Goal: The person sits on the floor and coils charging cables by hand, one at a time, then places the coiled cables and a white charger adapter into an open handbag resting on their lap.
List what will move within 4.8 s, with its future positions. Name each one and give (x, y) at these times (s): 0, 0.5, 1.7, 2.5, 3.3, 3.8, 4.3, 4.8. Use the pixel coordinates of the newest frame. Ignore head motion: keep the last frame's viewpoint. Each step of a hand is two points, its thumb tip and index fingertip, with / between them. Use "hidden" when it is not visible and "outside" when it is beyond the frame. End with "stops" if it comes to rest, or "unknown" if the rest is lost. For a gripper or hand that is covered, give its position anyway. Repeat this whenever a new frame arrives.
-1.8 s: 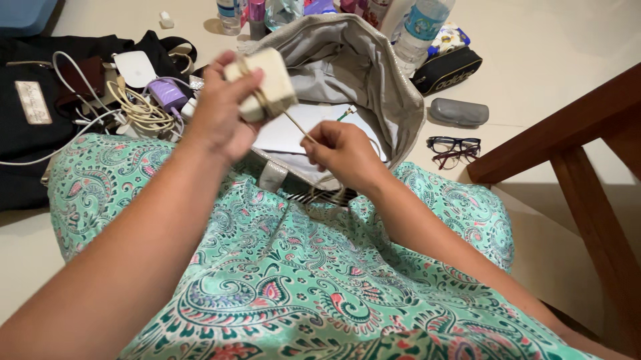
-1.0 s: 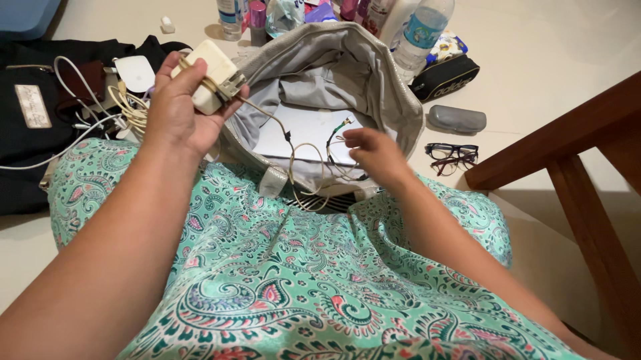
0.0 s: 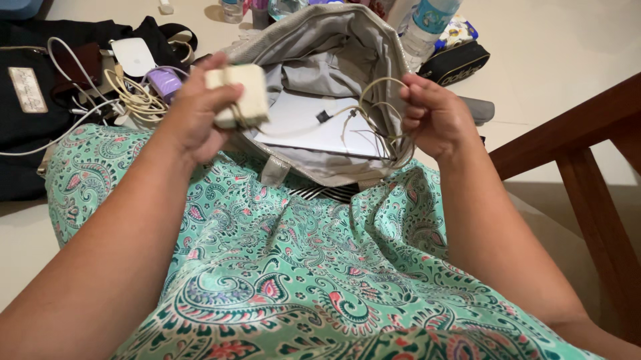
off-white laptop charger with cable: (236, 96) (314, 116) (296, 115) (268, 86) (258, 82) (222, 70) (223, 73) (213, 70)
left hand: (240, 87)/(224, 55) (310, 112)/(331, 75) (290, 109)/(312, 69) (253, 78)/(281, 47) (237, 73)/(278, 55) (199, 55)/(223, 37) (202, 59)/(220, 44) (190, 53)/(203, 42)
right hand: (414, 85)/(408, 78) (375, 78)/(367, 68) (370, 98)/(366, 90) (399, 98)/(400, 63) (416, 144)/(408, 127) (390, 158)/(397, 153) (320, 135)/(320, 133) (289, 132)/(292, 135)

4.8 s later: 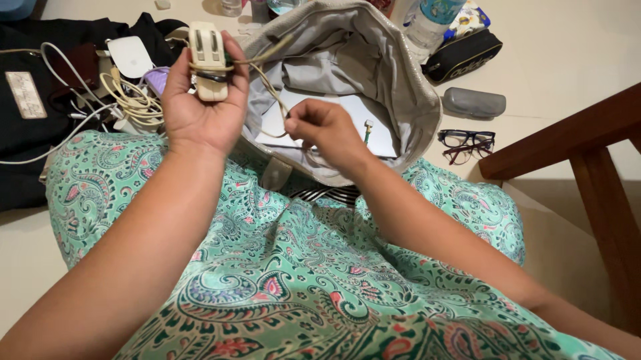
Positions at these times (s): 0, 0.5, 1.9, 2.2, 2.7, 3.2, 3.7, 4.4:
off-white laptop charger with cable: (208, 62) (212, 60) (227, 68) (247, 91) (254, 102) (257, 103) (224, 95) (252, 98)
left hand: (185, 45)/(198, 34) (189, 46)/(209, 32) (201, 65)/(244, 34) (227, 83)/(264, 68) (238, 90)/(260, 79) (243, 89)/(257, 83) (209, 79)/(226, 75) (240, 81)/(256, 78)
right hand: (288, 125)/(292, 127) (331, 99)/(329, 103) (299, 127)/(292, 125) (314, 98)/(304, 97) (323, 88)/(327, 92) (342, 86)/(341, 81) (429, 75)/(426, 86) (335, 121)/(335, 118)

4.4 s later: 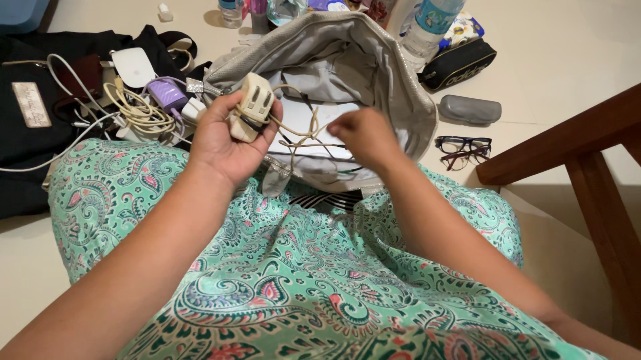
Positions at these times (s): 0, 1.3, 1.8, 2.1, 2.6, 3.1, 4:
off-white laptop charger with cable: (251, 107) (226, 104) (203, 112) (194, 105) (237, 90) (207, 81) (171, 75)
left hand: (239, 91)/(255, 87) (213, 88)/(228, 84) (189, 97)/(201, 93) (180, 92)/(194, 87) (223, 76)/(242, 68) (187, 65)/(205, 59) (150, 64)/(160, 57)
right hand: (333, 128)/(333, 126) (329, 126)/(324, 103) (469, 53)/(470, 74) (496, 80)/(485, 93) (316, 124)/(306, 130) (395, 135)/(386, 142) (414, 158)/(415, 153)

